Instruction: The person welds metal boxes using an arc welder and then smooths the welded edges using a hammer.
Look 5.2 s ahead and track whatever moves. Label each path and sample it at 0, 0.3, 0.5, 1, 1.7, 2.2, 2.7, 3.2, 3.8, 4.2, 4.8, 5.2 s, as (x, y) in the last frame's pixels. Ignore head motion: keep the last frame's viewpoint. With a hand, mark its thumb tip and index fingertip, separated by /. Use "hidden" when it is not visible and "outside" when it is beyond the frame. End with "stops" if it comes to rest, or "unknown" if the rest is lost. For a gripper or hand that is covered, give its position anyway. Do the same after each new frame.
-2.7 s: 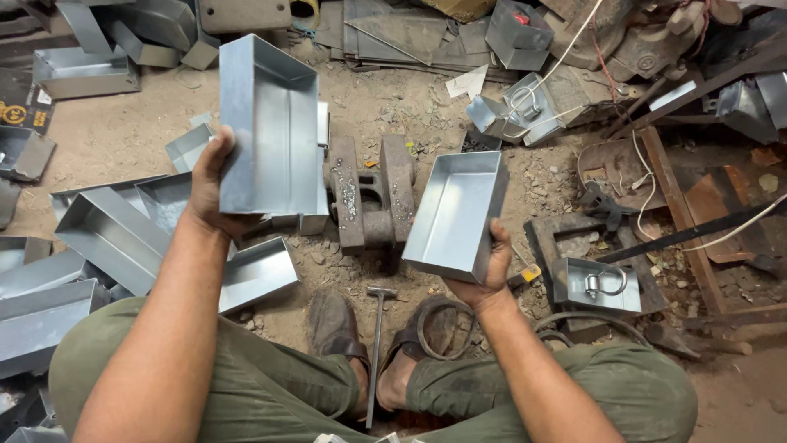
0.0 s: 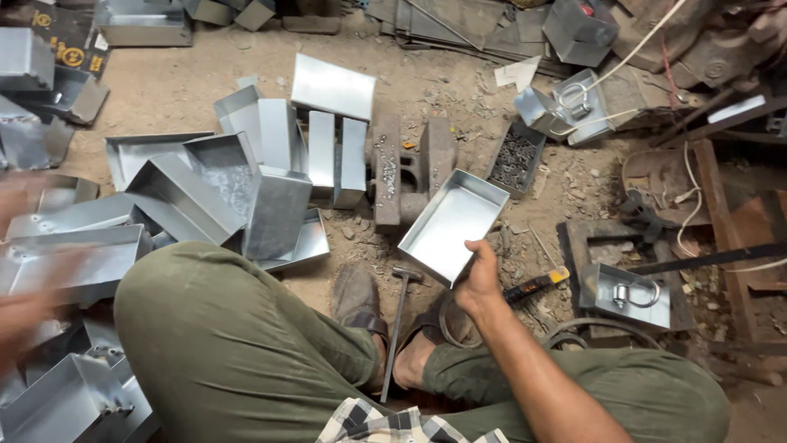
small galvanized metal box: (453, 228) (441, 229) (446, 228) (397, 163) (393, 161) (399, 164) (391, 170) (392, 170) (400, 167) (403, 160) stops
T-shaped steel hammer: (397, 322) (397, 322) (397, 322) (397, 322) (397, 322) (399, 320) (431, 282) (400, 284) (430, 259) (416, 300) (395, 313) (395, 317)
left hand: (170, 254)/(130, 189) (438, 235)/(421, 219) (423, 211)/(420, 201) (390, 152)/(401, 139) (404, 183)/(414, 134) (422, 168)/(419, 139) (444, 145)/(432, 131) (440, 139)/(428, 150) (438, 139)/(423, 152) (421, 161)/(433, 132) (446, 205)/(432, 140) (448, 189)/(428, 149)
right hand: (469, 241)/(453, 232) (465, 250)/(442, 233) (463, 248)/(455, 223) (539, 274)/(543, 283) (517, 251)/(528, 258) (394, 317)/(401, 288) (421, 289)/(422, 264) (385, 285)/(376, 259) (422, 269)/(423, 255) (408, 303)/(411, 291) (381, 320)/(396, 304) (552, 260)/(549, 265)

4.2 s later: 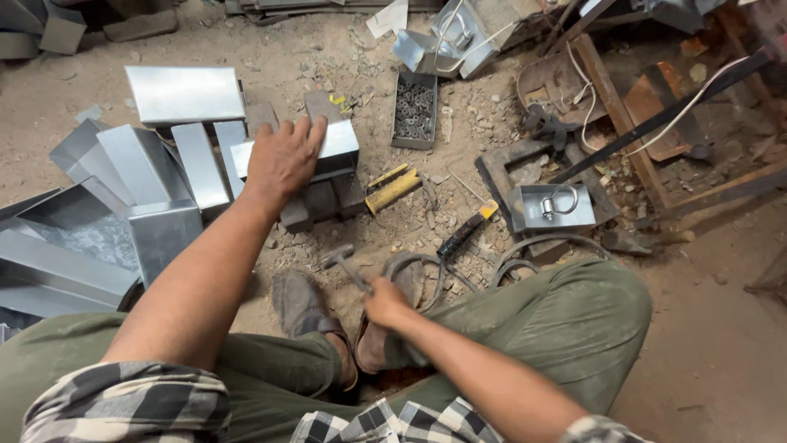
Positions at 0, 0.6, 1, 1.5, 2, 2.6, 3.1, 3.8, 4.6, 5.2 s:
T-shaped steel hammer: (366, 290) (351, 309) stops
yellow and black welding electrode holder: (467, 230) (467, 230) (469, 229) (474, 226) (491, 161) (441, 203) (437, 196) (432, 198) (431, 199) (438, 199)
left hand: (316, 150)/(318, 114) (360, 187)/(319, 123) (356, 169)/(318, 134) (352, 175)/(314, 133) (329, 215)/(303, 159) (325, 220)/(305, 163) (316, 227)/(303, 162) (296, 226)/(301, 163) (289, 226)/(302, 160) (290, 228)/(297, 172)
right hand: (362, 294)/(363, 279) (341, 320)/(353, 297) (486, 201)/(486, 205) (471, 219)/(468, 226) (503, 152)/(496, 156) (420, 219)/(440, 204) (416, 222)/(431, 203) (414, 226)/(430, 205) (414, 225)/(430, 203) (420, 223)/(440, 208)

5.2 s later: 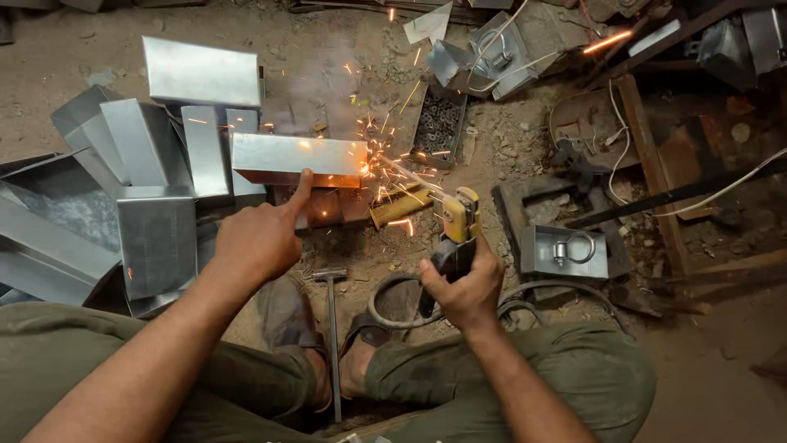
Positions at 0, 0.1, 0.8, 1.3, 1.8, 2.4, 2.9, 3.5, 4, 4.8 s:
left hand: (282, 240)/(300, 180) (286, 239)/(308, 170) (288, 236)/(294, 212) (291, 242)/(309, 170) (289, 240)/(307, 171) (292, 239)/(308, 172) (294, 237)/(307, 182) (386, 299)/(387, 234) (415, 354)/(429, 272) (422, 351)/(418, 265)
right hand: (424, 263)/(447, 249) (422, 265)/(447, 249) (428, 265)/(447, 243) (433, 256)/(454, 251) (430, 256)/(449, 252) (427, 257)/(444, 248) (435, 251)/(455, 246) (430, 249)/(449, 246) (432, 256)/(447, 247) (427, 243)/(444, 241)

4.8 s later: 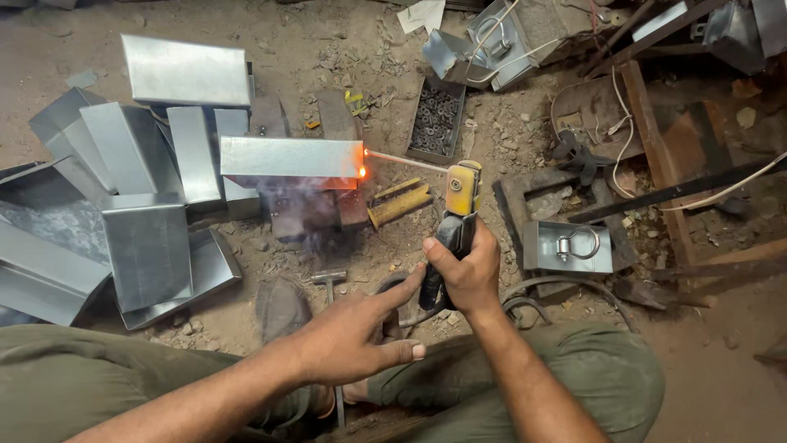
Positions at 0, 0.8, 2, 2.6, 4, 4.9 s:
small galvanized metal box: (291, 162) (291, 162) (291, 162) (291, 162) (311, 162) (307, 171)
yellow and black welding electrode holder: (451, 231) (462, 225) (451, 220) (462, 218) (463, 213) (462, 221)
left hand: (424, 354)/(418, 264) (423, 348)/(425, 257) (420, 342)/(417, 257) (389, 318)/(397, 269) (299, 170)/(312, 157) (316, 188)/(313, 125)
right hand: (427, 241)/(444, 239) (434, 235)/(450, 233) (427, 226)/(441, 224) (441, 221)/(453, 224) (434, 214)/(449, 215) (438, 225)/(462, 212)

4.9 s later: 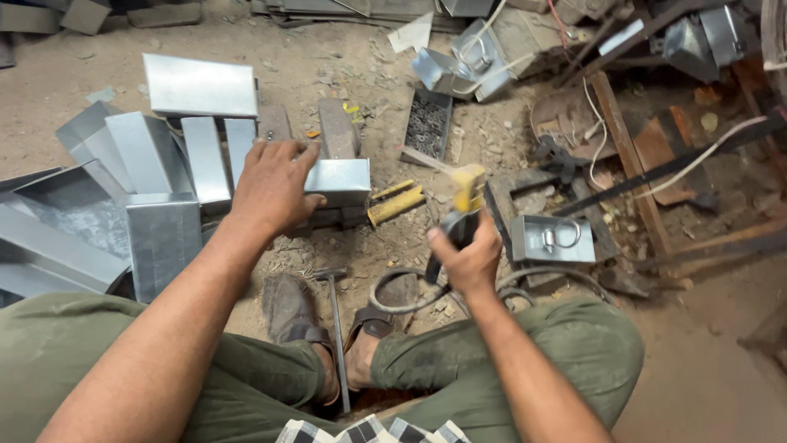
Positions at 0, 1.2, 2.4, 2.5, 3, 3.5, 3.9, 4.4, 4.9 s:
T-shaped steel hammer: (338, 329) (338, 329) (394, 220) (374, 245) (424, 261) (395, 274) (395, 272) (391, 271) (380, 266)
yellow and black welding electrode holder: (455, 223) (465, 261) stops
left hand: (321, 200)/(316, 143) (318, 165)/(310, 142) (286, 151)/(294, 162) (290, 152)/(299, 158) (282, 151)/(285, 155) (293, 156)/(292, 140) stops
right hand: (435, 230)/(456, 217) (360, 288)/(370, 266) (398, 223)/(395, 205) (387, 232)/(387, 212) (418, 229)/(416, 223) (388, 240)/(391, 248) (388, 240)/(393, 247) (387, 238)/(392, 247) (373, 237)/(379, 242)

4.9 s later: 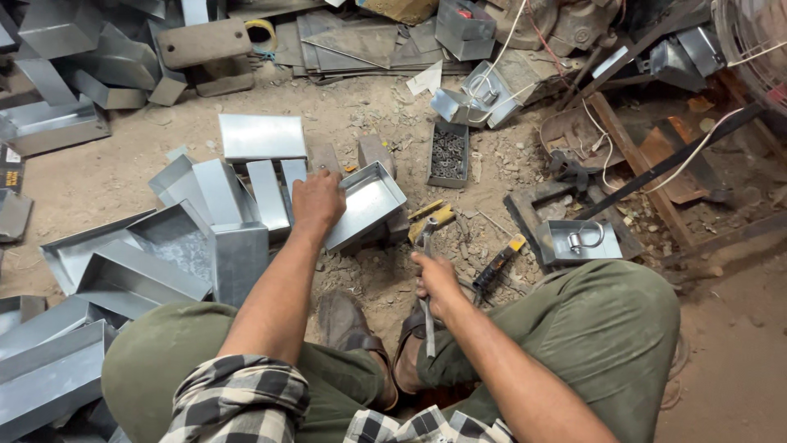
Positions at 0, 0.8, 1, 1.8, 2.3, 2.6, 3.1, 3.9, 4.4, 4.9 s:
small galvanized metal box: (359, 206) (359, 180) (358, 168) (362, 186) (362, 186) (366, 185) (364, 188) (356, 210) (356, 206) (353, 201)
T-shaped steel hammer: (427, 271) (436, 272) (438, 267) (440, 212) (417, 216) (431, 217) (447, 217) (398, 244) (469, 201) (438, 209)
left hand: (342, 190)/(338, 182) (329, 169)/(330, 165) (325, 170)/(330, 160) (333, 196)/(335, 187) (334, 200)/(340, 186) (336, 198)/(338, 187) (327, 184)/(329, 182) (328, 191)/(330, 194) (342, 186)/(335, 177) (372, 217)/(342, 169)
right hand: (416, 255)/(421, 259) (425, 253)/(427, 258) (427, 251)/(429, 254) (435, 221)/(443, 182) (419, 223)/(418, 188) (428, 228)/(431, 192) (441, 226)/(451, 192) (415, 252)/(397, 229) (452, 215)/(450, 189) (439, 215)/(431, 233)

